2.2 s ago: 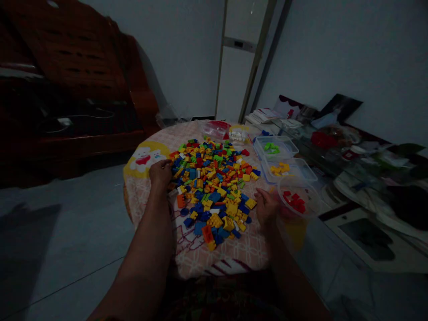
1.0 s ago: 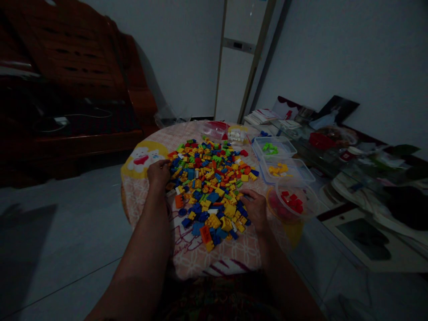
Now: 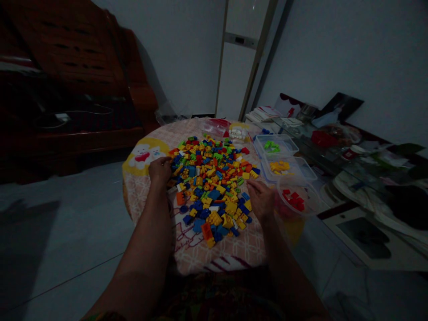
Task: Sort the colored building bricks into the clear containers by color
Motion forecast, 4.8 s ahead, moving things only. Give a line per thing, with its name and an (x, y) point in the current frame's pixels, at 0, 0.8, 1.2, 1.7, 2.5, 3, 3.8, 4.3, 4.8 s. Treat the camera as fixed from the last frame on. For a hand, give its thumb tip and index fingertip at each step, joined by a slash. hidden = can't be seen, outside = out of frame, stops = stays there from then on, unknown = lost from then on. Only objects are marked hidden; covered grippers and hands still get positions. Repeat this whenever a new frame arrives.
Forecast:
small yellow brick: hidden (242, 197) (252, 200) (269, 168) hidden hidden hidden hidden hidden
right hand: (250, 185)/(245, 181) (242, 199)/(240, 192) (244, 197)/(244, 192) (269, 172)/(267, 165) (222, 195)/(220, 187) (231, 186)/(229, 192) (243, 182)/(240, 191) (243, 183)/(241, 190) (268, 159)/(265, 161)

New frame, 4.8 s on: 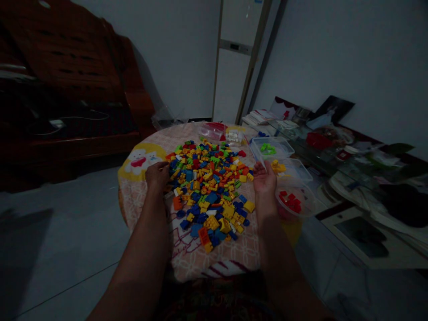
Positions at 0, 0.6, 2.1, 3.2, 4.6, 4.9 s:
right hand: (264, 161)/(261, 163) (229, 203)/(229, 207) (256, 173)/(255, 170) (224, 195)/(220, 192) (222, 175)/(217, 176) (220, 177)/(218, 177)

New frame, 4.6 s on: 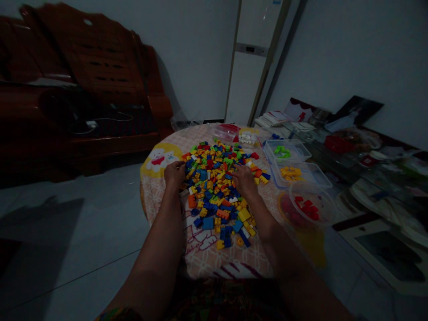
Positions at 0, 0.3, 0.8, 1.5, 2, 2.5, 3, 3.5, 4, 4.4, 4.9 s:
red brick: hidden hidden hidden hidden hidden hidden hidden hidden (217, 169) (210, 168) (247, 189)
left hand: (183, 166)/(184, 163) (183, 166)/(184, 163) (183, 166)/(184, 163) (183, 166)/(184, 163) (182, 167)/(184, 163) (183, 165)/(183, 162) (184, 162)/(182, 157) (231, 182)/(234, 179) (213, 169)/(218, 164) (208, 168)/(213, 166) (247, 188)/(247, 185)
right hand: (235, 176)/(230, 177) (232, 177)/(231, 177) (247, 177)/(245, 177) (277, 203)/(272, 199) (237, 198)/(231, 196) (257, 201)/(251, 194) (259, 205)/(256, 195) (259, 205)/(256, 196) (259, 205)/(255, 196) (259, 205)/(255, 197) (248, 195)/(247, 185)

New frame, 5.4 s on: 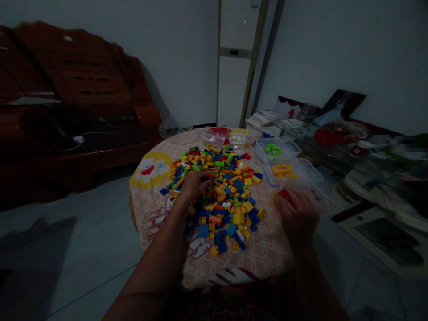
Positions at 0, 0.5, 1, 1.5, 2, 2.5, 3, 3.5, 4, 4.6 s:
red brick: hidden (208, 176) (215, 177) (236, 203) (289, 194) hidden hidden hidden hidden hidden
small red brick: hidden hidden hidden hidden hidden hidden hidden (215, 180) (224, 185) (228, 193)
left hand: (212, 182)/(213, 181) (201, 176)/(205, 172) (217, 180)/(216, 177) (238, 205)/(235, 204) (207, 171)/(205, 172) (202, 177)/(204, 176) (208, 184)/(209, 182) (215, 180)/(214, 177) (224, 187)/(222, 186) (229, 194)/(226, 195)
right hand: (280, 197)/(280, 190) (259, 204)/(255, 201) (255, 206)/(251, 202) (236, 208)/(233, 200) (286, 196)/(289, 192) (265, 203)/(262, 199) (254, 208)/(250, 206) (254, 209)/(250, 207) (240, 200)/(236, 193) (230, 199)/(227, 197)

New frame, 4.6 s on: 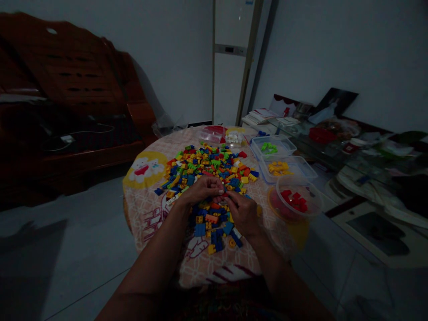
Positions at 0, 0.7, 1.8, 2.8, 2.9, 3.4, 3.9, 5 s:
small red brick: hidden hidden hidden hidden hidden hidden (226, 186) (290, 193)
left hand: (226, 193)/(222, 193) (202, 160)/(202, 162) (223, 186)/(224, 186) (216, 184)/(221, 181) (217, 182)/(221, 180) (217, 183)/(220, 181) (228, 186)/(227, 185) (204, 177)/(207, 175)
right hand: (227, 198)/(223, 196) (283, 196)/(282, 192) (251, 204)/(246, 198) (250, 205)/(246, 199) (250, 205)/(246, 199) (249, 205)/(246, 199) (242, 200)/(239, 194) (294, 193)/(293, 189)

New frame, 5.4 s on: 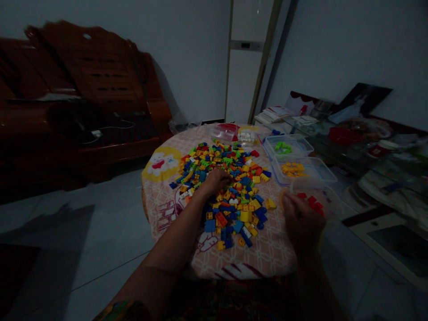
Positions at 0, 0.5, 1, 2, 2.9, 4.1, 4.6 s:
small red brick: hidden hidden (238, 180) (269, 190) hidden hidden hidden
left hand: (227, 181)/(233, 181) (228, 183)/(233, 183) (237, 182)/(236, 180) (232, 175)/(232, 177) (226, 181)/(228, 180) (240, 185)/(239, 183) (241, 189)/(240, 187)
right hand: (286, 199)/(284, 194) (257, 205)/(253, 202) (257, 203)/(252, 199) (272, 194)/(271, 193) (273, 198)/(271, 195) (255, 197)/(251, 195) (244, 195)/(242, 194)

